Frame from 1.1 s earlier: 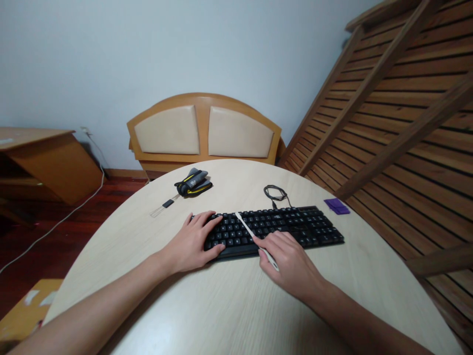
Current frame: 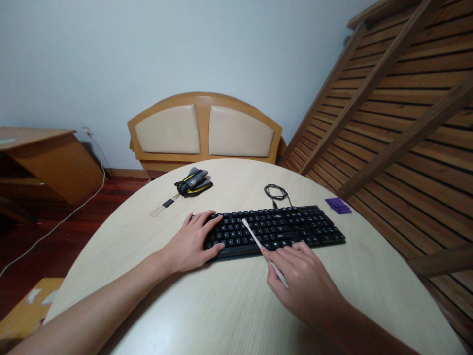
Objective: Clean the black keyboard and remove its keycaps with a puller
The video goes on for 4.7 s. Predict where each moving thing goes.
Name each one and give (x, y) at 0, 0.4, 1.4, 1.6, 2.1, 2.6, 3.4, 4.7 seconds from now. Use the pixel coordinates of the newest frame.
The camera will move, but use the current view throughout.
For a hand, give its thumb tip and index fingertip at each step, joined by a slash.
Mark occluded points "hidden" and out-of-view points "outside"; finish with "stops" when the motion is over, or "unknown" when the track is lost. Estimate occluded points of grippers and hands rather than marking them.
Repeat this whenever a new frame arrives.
white toothbrush: (263, 250) (268, 264) (251, 240) (254, 247) (259, 254) (263, 264) (268, 276) (263, 273)
right hand: (273, 261)/(260, 253) (284, 288)/(266, 275) (263, 256)/(250, 241) (266, 261)/(252, 249) (273, 266)/(259, 263) (276, 279)/(262, 272) (277, 294)/(263, 291) (266, 287)/(269, 302)

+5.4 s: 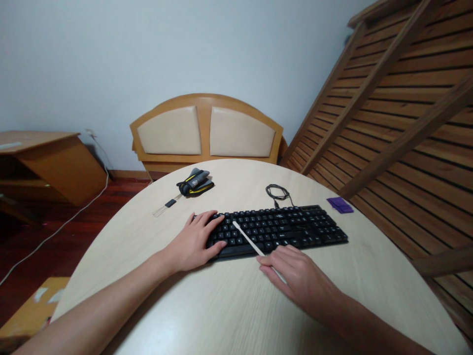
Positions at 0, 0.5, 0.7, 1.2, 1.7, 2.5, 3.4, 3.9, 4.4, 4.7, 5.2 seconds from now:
white toothbrush: (259, 251) (252, 244) (252, 241) (250, 236) (249, 239) (247, 240) (251, 255) (255, 268) (259, 274) (260, 275) (253, 281)
left hand: (224, 242)/(225, 217) (223, 243)/(224, 216) (224, 243)/(224, 215) (225, 245)/(225, 215) (224, 242)/(223, 216) (225, 242)/(224, 216) (225, 243)/(225, 216) (225, 242)/(224, 216) (222, 240)/(224, 217) (218, 239)/(224, 217) (215, 237)/(224, 218)
right hand: (264, 264)/(261, 268) (257, 258)/(254, 258) (257, 254)/(252, 252) (259, 253)/(248, 236) (260, 253)/(248, 238) (256, 256)/(246, 241) (272, 273)/(254, 262) (276, 288)/(258, 275) (285, 303)/(264, 287) (287, 307)/(266, 289) (280, 312)/(259, 296)

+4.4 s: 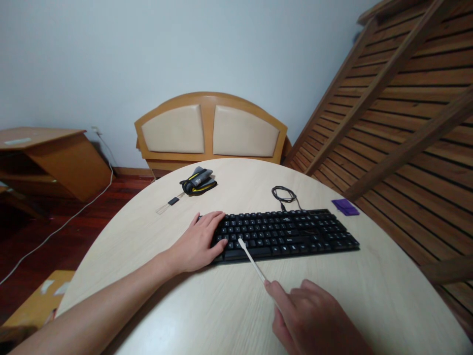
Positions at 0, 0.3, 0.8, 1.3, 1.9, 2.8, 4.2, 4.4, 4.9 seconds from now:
white toothbrush: (262, 275) (263, 276) (256, 282) (256, 275) (249, 261) (246, 247) (239, 239) (240, 238) (236, 240)
left hand: (225, 239)/(227, 216) (221, 238)/(227, 216) (218, 236)/(227, 217) (215, 232)/(227, 217) (212, 227)/(222, 215) (211, 229)/(213, 224) (207, 229)/(211, 222) stops
right hand: (289, 305)/(267, 288) (290, 309)/(269, 290) (283, 314)/(262, 297) (281, 304)/(257, 288) (268, 282)/(251, 268) (258, 263)/(245, 247) (258, 257)/(239, 240) (249, 250)/(239, 236) (247, 255)/(237, 239)

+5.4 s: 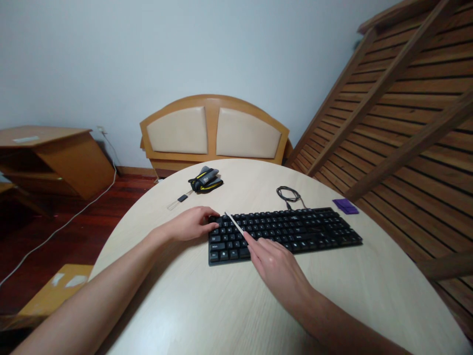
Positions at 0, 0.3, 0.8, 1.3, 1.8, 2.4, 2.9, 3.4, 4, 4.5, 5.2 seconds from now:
white toothbrush: (245, 235) (245, 240) (244, 250) (252, 262) (261, 274) (255, 281) (249, 264) (241, 250) (239, 252) (233, 257) (242, 273)
right hand: (253, 251)/(244, 236) (253, 257)/(244, 241) (256, 270)/(242, 254) (272, 285)/(255, 270) (283, 299)/(265, 286) (275, 308)/(258, 295) (270, 284)/(252, 273) (253, 270)/(241, 252) (250, 270)/(238, 253) (247, 279)/(232, 260) (262, 307)/(245, 290)

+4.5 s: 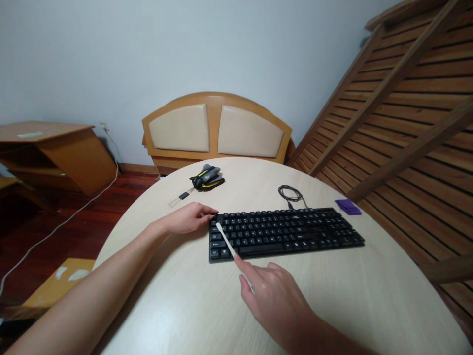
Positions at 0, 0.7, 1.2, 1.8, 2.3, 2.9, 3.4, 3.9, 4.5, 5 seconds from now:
black keyboard: (287, 232) (286, 231) (287, 231) (286, 231) (287, 231) (286, 232) (289, 232) (287, 231) (286, 231) (288, 242)
white toothbrush: (234, 254) (242, 271) (244, 281) (234, 275) (226, 260) (249, 253) (310, 196) (338, 208) (363, 219) (362, 218)
left hand: (213, 219)/(222, 219) (213, 219)/(221, 218) (213, 219)/(221, 218) (213, 218)/(221, 219) (212, 215)/(219, 218) (213, 215)/(220, 218) (239, 265)/(244, 214) (227, 256)/(239, 212) (226, 254)/(240, 214) (221, 265)/(244, 221)
right hand: (247, 277)/(233, 258) (262, 305)/(245, 287) (261, 314)/(245, 301) (253, 305)/(234, 287) (247, 282)/(230, 266) (267, 271)/(252, 257) (328, 209)/(318, 203) unknown

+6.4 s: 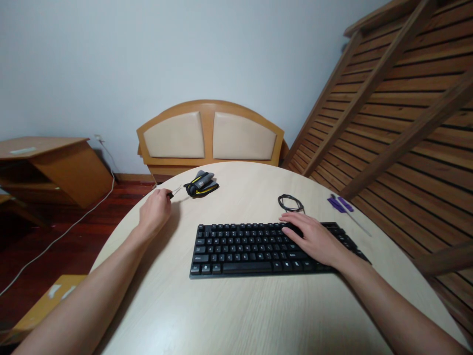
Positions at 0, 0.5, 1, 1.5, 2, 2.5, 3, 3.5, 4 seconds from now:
black keyboard: (278, 248) (284, 255) (287, 256) (293, 268) stops
wire keycap puller with black grip: (170, 195) (202, 205) (204, 207) (205, 212) (211, 214) (221, 215) (222, 218) (224, 219) (222, 223)
left hand: (169, 198)/(172, 195) (206, 203)/(200, 202) (210, 207)/(202, 205) (211, 213)/(203, 209) (213, 214)/(209, 212) (207, 243)/(206, 239) stops
right hand: (284, 227)/(281, 223) (292, 234)/(289, 232) (272, 246)/(267, 230) (266, 251)/(264, 239) (211, 224)/(214, 227) (212, 224)/(219, 209) (211, 226)/(218, 218) (214, 225)/(218, 220) (209, 232)/(211, 232)

